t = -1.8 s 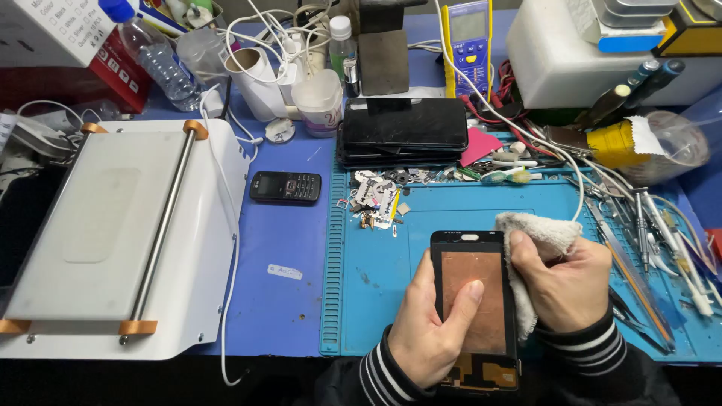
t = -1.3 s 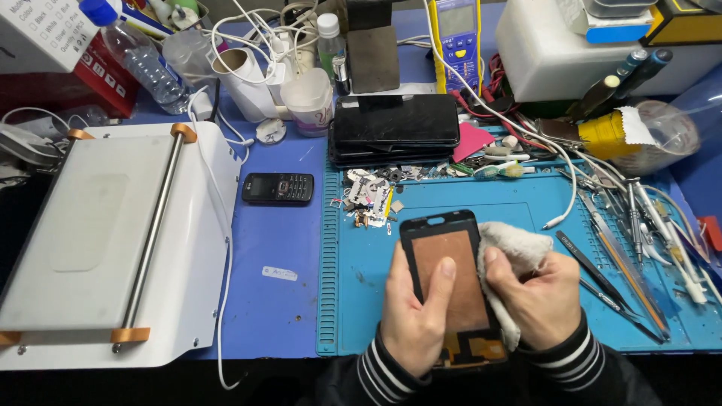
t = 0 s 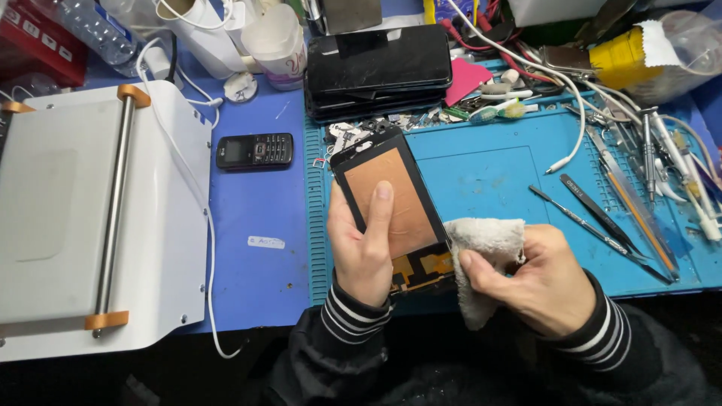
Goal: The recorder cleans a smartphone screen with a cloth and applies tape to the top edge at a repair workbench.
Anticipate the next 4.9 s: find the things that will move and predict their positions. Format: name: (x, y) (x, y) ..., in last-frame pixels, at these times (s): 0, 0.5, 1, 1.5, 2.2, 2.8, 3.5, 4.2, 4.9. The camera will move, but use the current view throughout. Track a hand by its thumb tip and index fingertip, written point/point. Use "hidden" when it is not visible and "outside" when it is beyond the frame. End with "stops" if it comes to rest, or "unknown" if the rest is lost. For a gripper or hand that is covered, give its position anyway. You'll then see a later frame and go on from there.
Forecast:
smartphone screen panel with copper back: (393, 211) (459, 254) (404, 220) (445, 250) (418, 218) (463, 273) (446, 250) (397, 217) (391, 217)
white cleaning cloth: (483, 248) (521, 185) (494, 236) (514, 201) (498, 227) (526, 191) (529, 203) (499, 247) (498, 225)
left hand: (387, 188)/(367, 145) (459, 232)/(445, 179) (397, 195)/(387, 155) (446, 225)/(441, 190) (421, 200)/(415, 163) (466, 255)/(465, 219) (449, 239)/(434, 216) (397, 197)/(375, 159) (370, 200)/(338, 159)
right hand: (469, 265)/(462, 251) (492, 198)/(492, 172) (465, 262)/(461, 237) (485, 216)/(485, 194) (475, 242)/(473, 224) (500, 198)/(498, 194) (501, 208)/(499, 201) (476, 269)/(472, 250) (478, 248)/(473, 226)

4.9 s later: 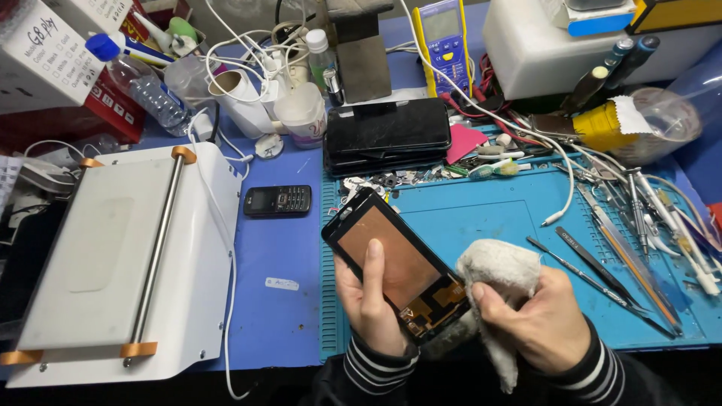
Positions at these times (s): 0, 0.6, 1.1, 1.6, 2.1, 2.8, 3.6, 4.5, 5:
smartphone screen panel with copper back: (395, 265) (370, 275) (373, 274) (391, 298) (377, 298) (357, 287) (386, 308) stops
white cleaning cloth: (496, 274) (475, 263) (485, 281) (499, 257) (490, 272) (490, 291) (495, 269) stops
left hand: (375, 249)/(348, 213) (367, 259)/(374, 229) (375, 250)/(366, 226) (411, 273)/(395, 248) (398, 273)/(375, 249) (373, 262)/(349, 239) (416, 284)/(385, 260) (417, 288)/(385, 266) (422, 287)/(386, 266)
right hand: (478, 296)/(473, 275) (462, 271)/(454, 251) (479, 281)/(472, 267) (473, 260)/(474, 247) (462, 283)/(465, 262) (483, 301)/(479, 274) (470, 278)/(468, 260) (468, 272)/(472, 261) (467, 272)/(468, 257)

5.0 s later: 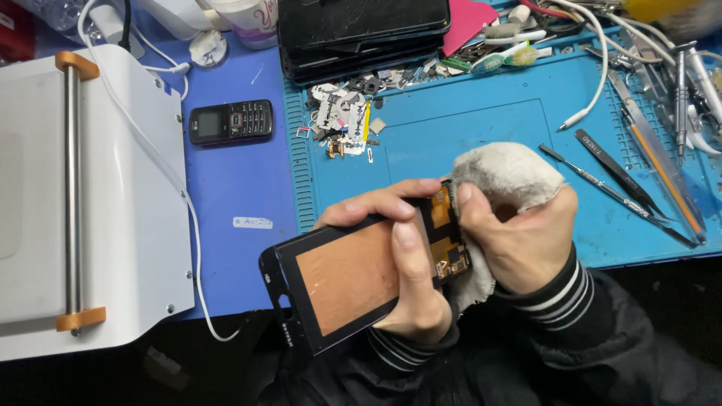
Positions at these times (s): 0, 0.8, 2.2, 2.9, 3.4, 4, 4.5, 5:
smartphone screen panel with copper back: (363, 263) (332, 226) (344, 244) (348, 252) (360, 249) (356, 250) (370, 271) (363, 253)
white cleaning cloth: (503, 183) (484, 228) (482, 201) (483, 195) (487, 190) (490, 187) (498, 189) (496, 187)
left hand: (408, 226)/(358, 203) (356, 192)/(312, 163) (375, 208)/(332, 177) (378, 214)/(342, 183) (387, 211)/(357, 187) (383, 211)/(350, 183) (407, 226)/(368, 207) (393, 211)/(357, 190)
right hand: (464, 193)/(465, 174) (462, 255)/(457, 216) (455, 220)/(450, 195) (457, 211)/(449, 199) (460, 199)/(458, 176) (457, 199)/(455, 178) (467, 196)/(462, 176) (464, 195)/(462, 172)

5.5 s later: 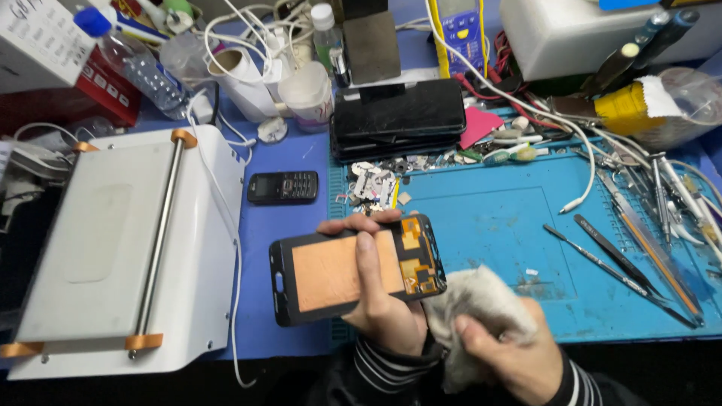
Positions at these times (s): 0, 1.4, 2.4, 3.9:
smartphone screen panel with copper back: (355, 270) (364, 265) (373, 280) (369, 281)
white cleaning cloth: (479, 310) (473, 257) (482, 253) (478, 254)
left hand: (370, 239)/(345, 218) (391, 233)/(361, 208) (394, 246)/(369, 222) (388, 248)/(363, 220)
right hand: (461, 329)/(443, 298) (457, 277)/(443, 245) (461, 264)/(459, 235) (455, 269)/(452, 237)

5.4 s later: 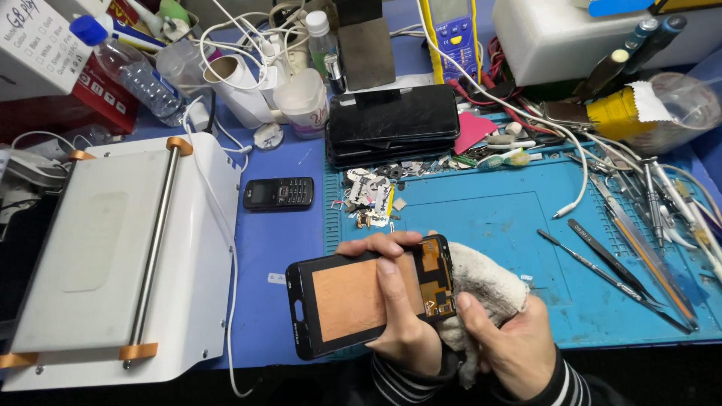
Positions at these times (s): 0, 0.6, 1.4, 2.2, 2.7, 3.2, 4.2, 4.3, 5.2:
smartphone screen panel with copper back: (370, 295) (378, 298) (358, 295) (376, 302) (393, 305) (385, 283) (243, 323) (247, 321) (257, 325)
white cleaning cloth: (485, 284) (493, 280) (491, 280) (489, 281) (500, 270) (528, 297) (614, 308) (578, 302) (537, 256)
left hand: (389, 263)/(363, 235) (412, 263)/(368, 246) (383, 263)/(343, 239) (407, 269)/(377, 248) (416, 273)/(395, 250) (405, 265)/(375, 228) (240, 322)/(281, 273) (244, 319)/(287, 278) (252, 327)/(275, 293)
right hand: (466, 303)/(458, 293) (478, 292)/(466, 261) (496, 284)/(485, 256) (469, 287)/(456, 280) (475, 274)/(465, 250) (499, 305)/(499, 276) (637, 327)/(612, 281) (581, 323)/(564, 280) (497, 294)/(506, 247)

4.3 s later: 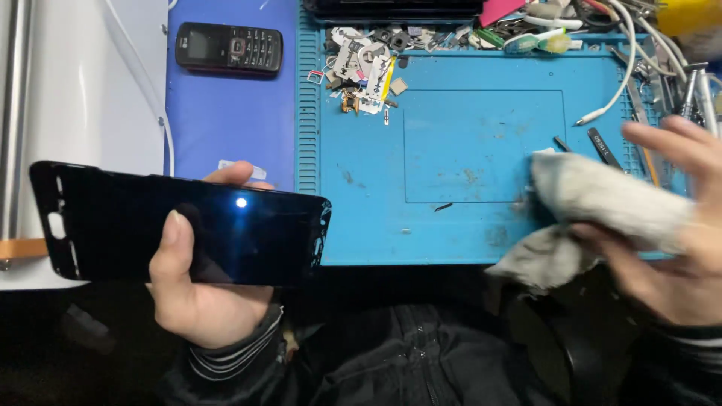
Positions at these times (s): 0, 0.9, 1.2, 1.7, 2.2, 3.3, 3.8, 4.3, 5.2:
smartphone screen panel with copper back: (183, 226) (199, 231) (231, 235) (242, 231) (248, 234) (335, 225) (351, 208) (353, 209) (357, 202)
white cleaning cloth: (592, 214) (551, 161) (551, 161) (551, 161) (551, 161) (551, 161) (551, 161) (551, 161) (525, 232)
left hand: (177, 223)/(241, 167) (192, 233)/(224, 187) (219, 230)/(235, 181) (229, 225)/(242, 181) (234, 225)/(243, 178) (333, 210)/(343, 183) (355, 190)/(358, 166) (363, 191)/(360, 140) (368, 189)/(372, 156)
right hand: (580, 235)/(581, 189) (498, 201)/(521, 147) (448, 211)/(433, 196) (451, 221)/(439, 204) (453, 204)/(452, 199) (547, 313)/(557, 311) unknown

